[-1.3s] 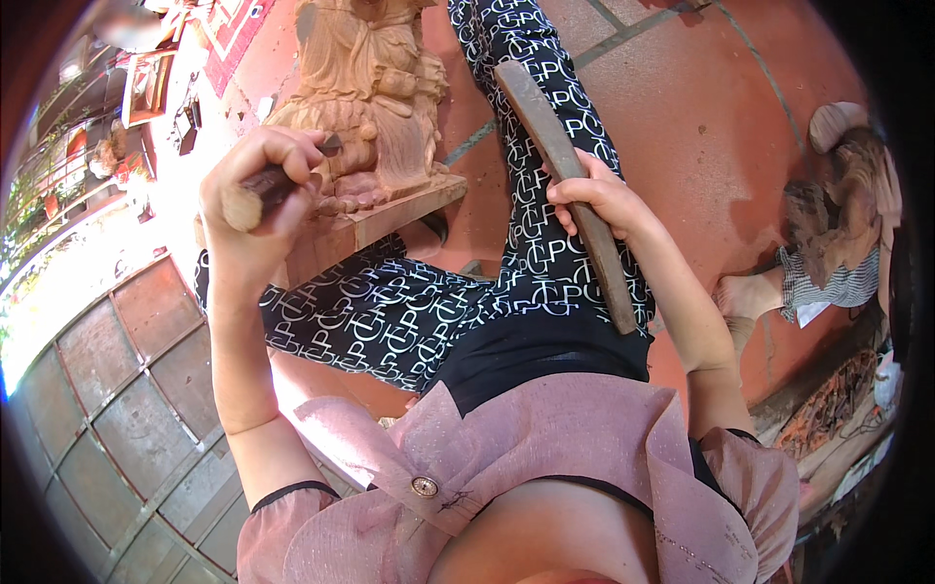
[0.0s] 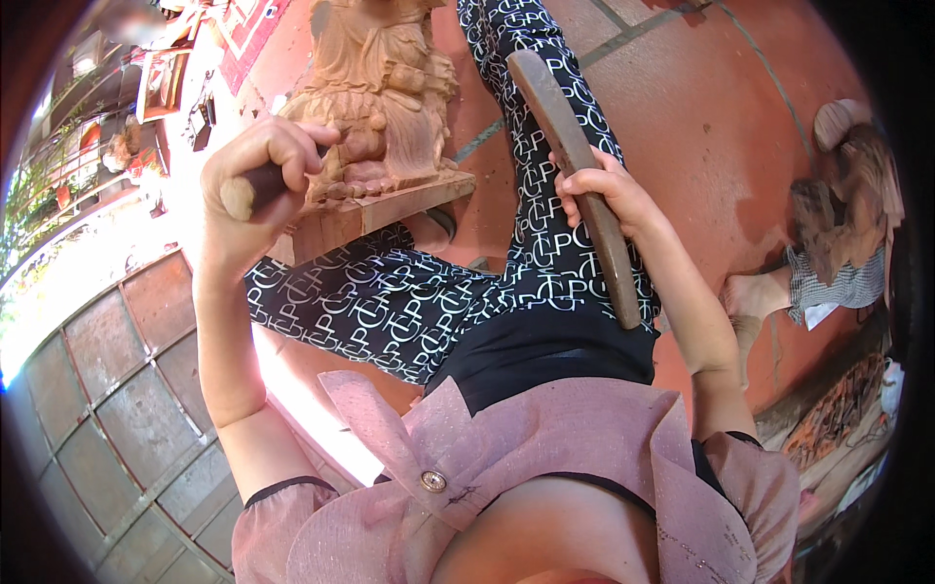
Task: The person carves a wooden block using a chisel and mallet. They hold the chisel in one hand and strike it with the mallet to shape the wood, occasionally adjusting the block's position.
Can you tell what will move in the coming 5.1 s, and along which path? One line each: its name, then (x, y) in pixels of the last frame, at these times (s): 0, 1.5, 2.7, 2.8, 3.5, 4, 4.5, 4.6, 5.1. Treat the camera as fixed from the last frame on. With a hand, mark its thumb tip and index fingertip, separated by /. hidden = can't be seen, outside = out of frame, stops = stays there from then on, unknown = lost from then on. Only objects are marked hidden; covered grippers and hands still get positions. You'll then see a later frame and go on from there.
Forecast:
dark-handled chisel: (272, 181) (222, 110) hidden hidden hidden (331, 103) (287, 94) (288, 89) (285, 78)
flat wooden mallet bar: (583, 178) (425, 97) (453, 104) (454, 101) (411, 119) (376, 78) (377, 68) (386, 61) (372, 50)
left hand: (297, 182)/(288, 184) (280, 131)/(276, 88) (311, 102)/(313, 60) (313, 111)/(314, 68) (306, 135)/(306, 107) (332, 120)/(335, 82) (312, 116)/(307, 93) (314, 116)/(308, 97) (304, 105)/(302, 79)
right hand: (565, 182)/(552, 159) (556, 164)/(498, 61) (567, 180)/(551, 58) (568, 180)/(552, 59) (526, 181)/(495, 74) (505, 120)/outside (514, 135)/outside (515, 120)/outside (505, 94)/outside

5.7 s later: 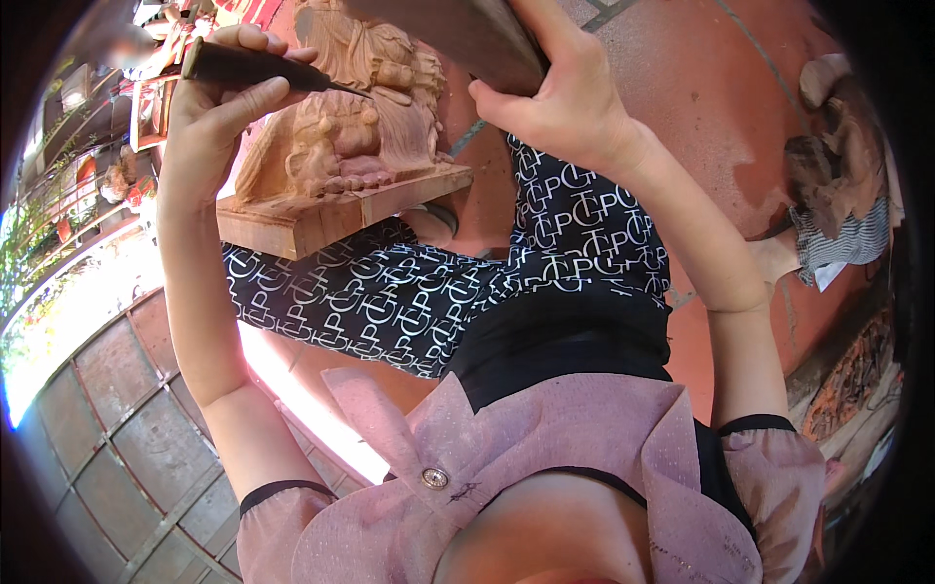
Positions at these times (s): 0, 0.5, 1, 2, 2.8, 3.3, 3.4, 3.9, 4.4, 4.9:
dark-handled chisel: (272, 70) (297, 76) (342, 81) (353, 69) (345, 56) (364, 55) (356, 49) (324, 81) (339, 110) (337, 104)
flat wooden mallet bar: (460, 29) (463, 44) (437, 48) (480, 49) (503, 50) (489, 49) (473, 45) (453, 46) (403, 59) (407, 62)
left hand: (281, 85)/(267, 44) (332, 83)/(310, 52) (365, 92)/(349, 61) (367, 86)/(354, 54) (362, 74)/(347, 44) (376, 74)/(371, 34) (371, 68)/(369, 38) (347, 100)/(335, 65) (362, 129)/(358, 103) (363, 115)/(356, 79)
right hand: (480, 69)/outside (496, 116)/(495, 56) (520, 112)/(519, 57) (540, 112)/(538, 56) (523, 114)/(532, 54) (535, 117)/(535, 57) (536, 116)/(535, 59) (518, 128)/(520, 61) (513, 123)/(510, 66) (516, 116)/(512, 62)

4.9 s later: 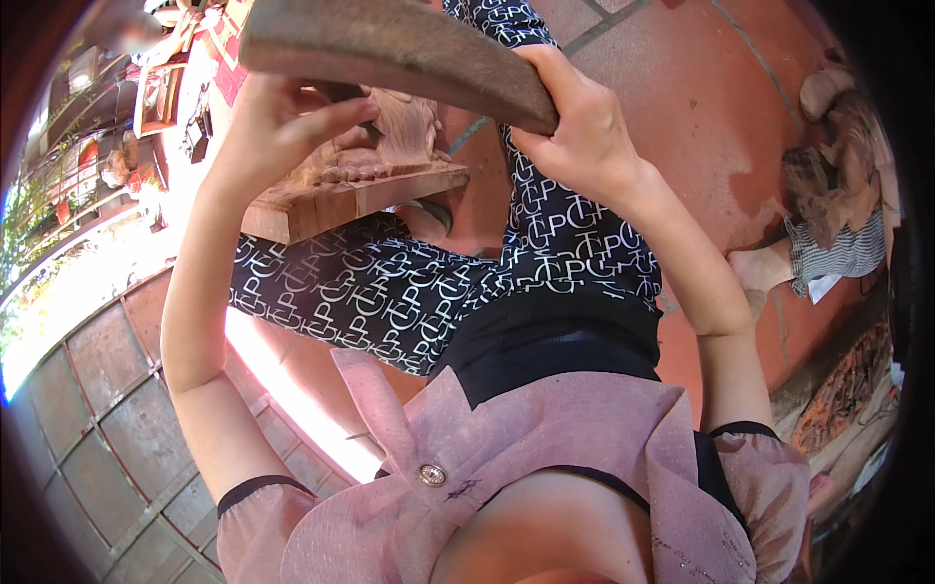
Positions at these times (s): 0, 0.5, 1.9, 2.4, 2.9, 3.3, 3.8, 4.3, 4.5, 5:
dark-handled chisel: (339, 93) (287, 66) (198, 95) (234, 82) (287, 93) (305, 105) (244, 123) (241, 130) (235, 132) (199, 166)
flat wooden mallet bar: (409, 55) (440, 40) (543, 115) (551, 124) (550, 116) (550, 119) (552, 119) (570, 115) (611, 119) hidden
left hand: (363, 105)/(359, 71) (318, 87)/(310, 52) (221, 98)/(199, 83) (252, 99)/(220, 102) (311, 104)/(299, 93) (328, 119)/(319, 108) (267, 134)/(258, 129) (264, 131)/(247, 124) (258, 124)/(239, 118) (218, 154)/(204, 151)
right hand: (513, 113)/(511, 60) (521, 117)/(517, 58) (517, 138)/(525, 117) (529, 139)/(532, 124) (528, 135)/(532, 121) (526, 135)/(532, 120) (528, 131)/(532, 117) (552, 114)/(545, 102) (604, 110)/(581, 98) (660, 162)/(661, 165)

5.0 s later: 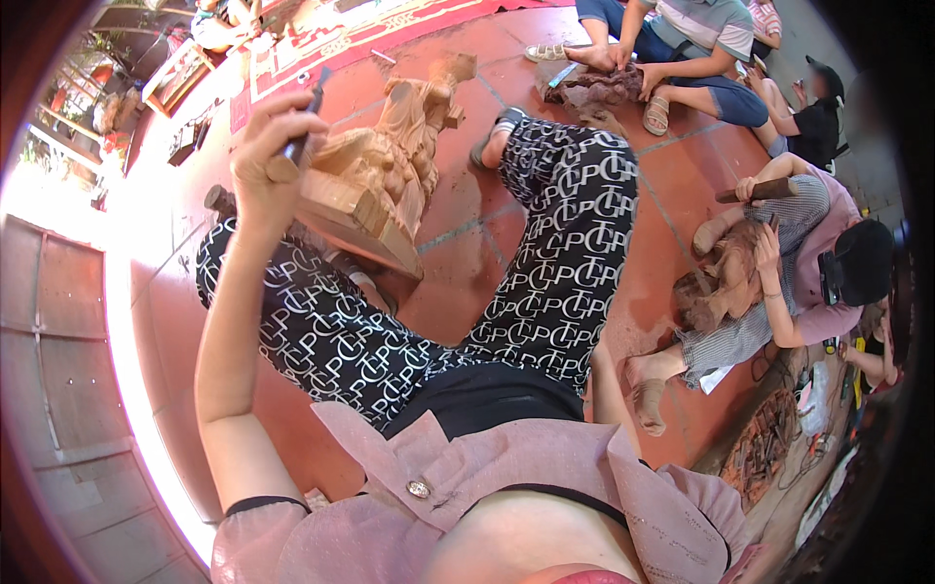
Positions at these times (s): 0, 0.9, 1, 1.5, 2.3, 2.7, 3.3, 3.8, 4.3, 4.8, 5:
dark-handled chisel: (299, 131) (279, 81) (278, 82) (279, 96) (301, 94) (294, 99) (280, 110) stops
left hand: (315, 137)/(321, 122) (290, 76)/(300, 56) (281, 83)/(291, 63) (281, 97)/(294, 82) (300, 100)/(313, 88) (296, 105)/(307, 94) (297, 113)/(308, 103) (298, 122)/(310, 110) stops
right hand: (578, 296)/(577, 301) (578, 296)/(574, 295) (596, 269)/(591, 265) unknown

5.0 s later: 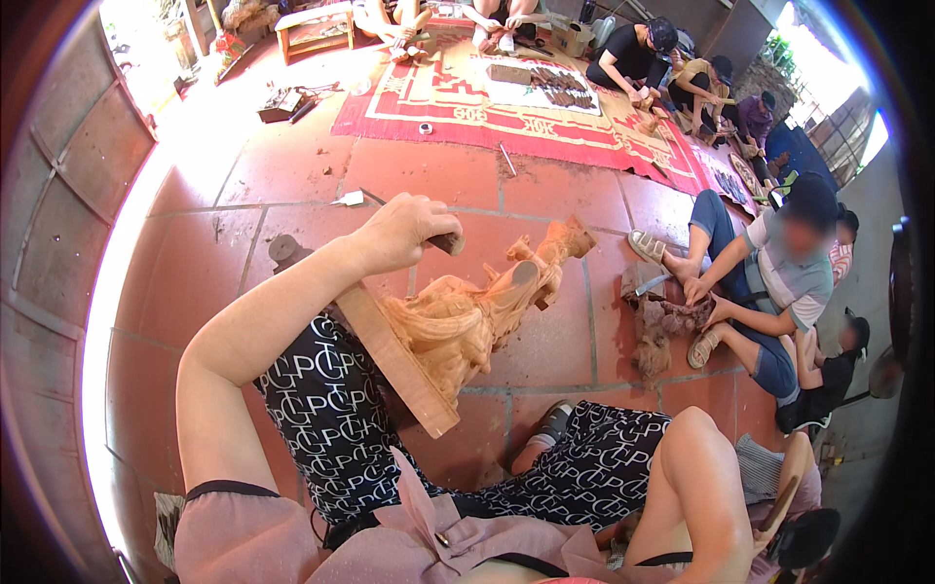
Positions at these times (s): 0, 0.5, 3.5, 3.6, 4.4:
dark-handled chisel: (419, 226) (417, 228) (262, 324) (268, 330) hidden
left hand: (428, 241)/(447, 242) (422, 242)/(443, 242) (261, 317)/(251, 293) (268, 326)/(260, 300) (225, 269)/(219, 256)
right hand: outside outside (742, 240)/(740, 177) (707, 206)/(703, 151) (547, 229)/(548, 227)

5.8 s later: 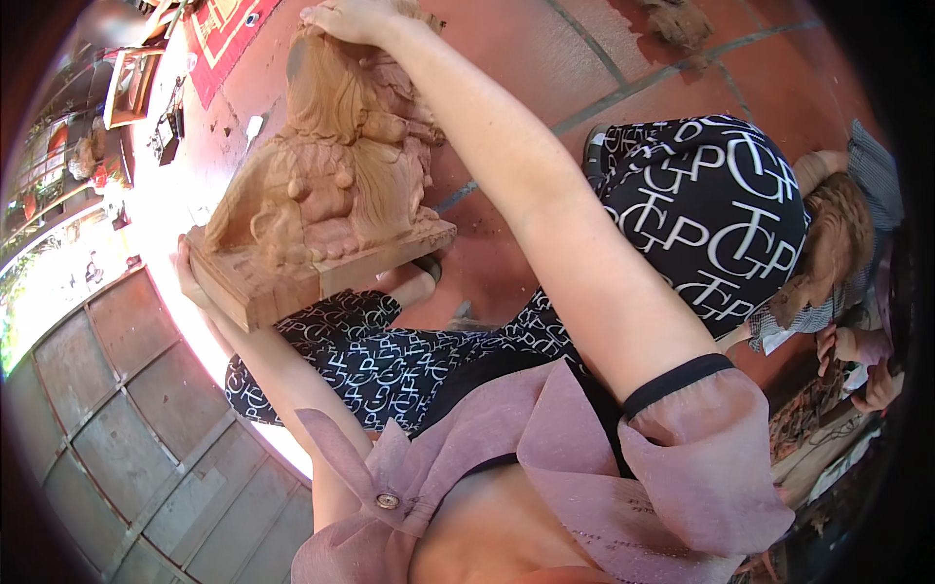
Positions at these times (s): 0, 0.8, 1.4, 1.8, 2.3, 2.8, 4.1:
light carved wooden statue: (333, 164) (329, 165) (316, 162) (310, 159) (318, 154) (310, 161) (328, 158)
left hand: (180, 246)/(191, 229) (180, 217)/(194, 200) (185, 212)/(200, 197) (183, 210)/(197, 195) (182, 205)/(193, 195) (182, 209)/(187, 203) (180, 222)/(190, 212)
right hand: (310, 27)/(319, 27) (311, 40)/(311, 24) (385, 109)/(402, 98) (365, 171)/(399, 123) (439, 170)/(431, 176) (407, 219)/(402, 211) (408, 146)/(437, 131)

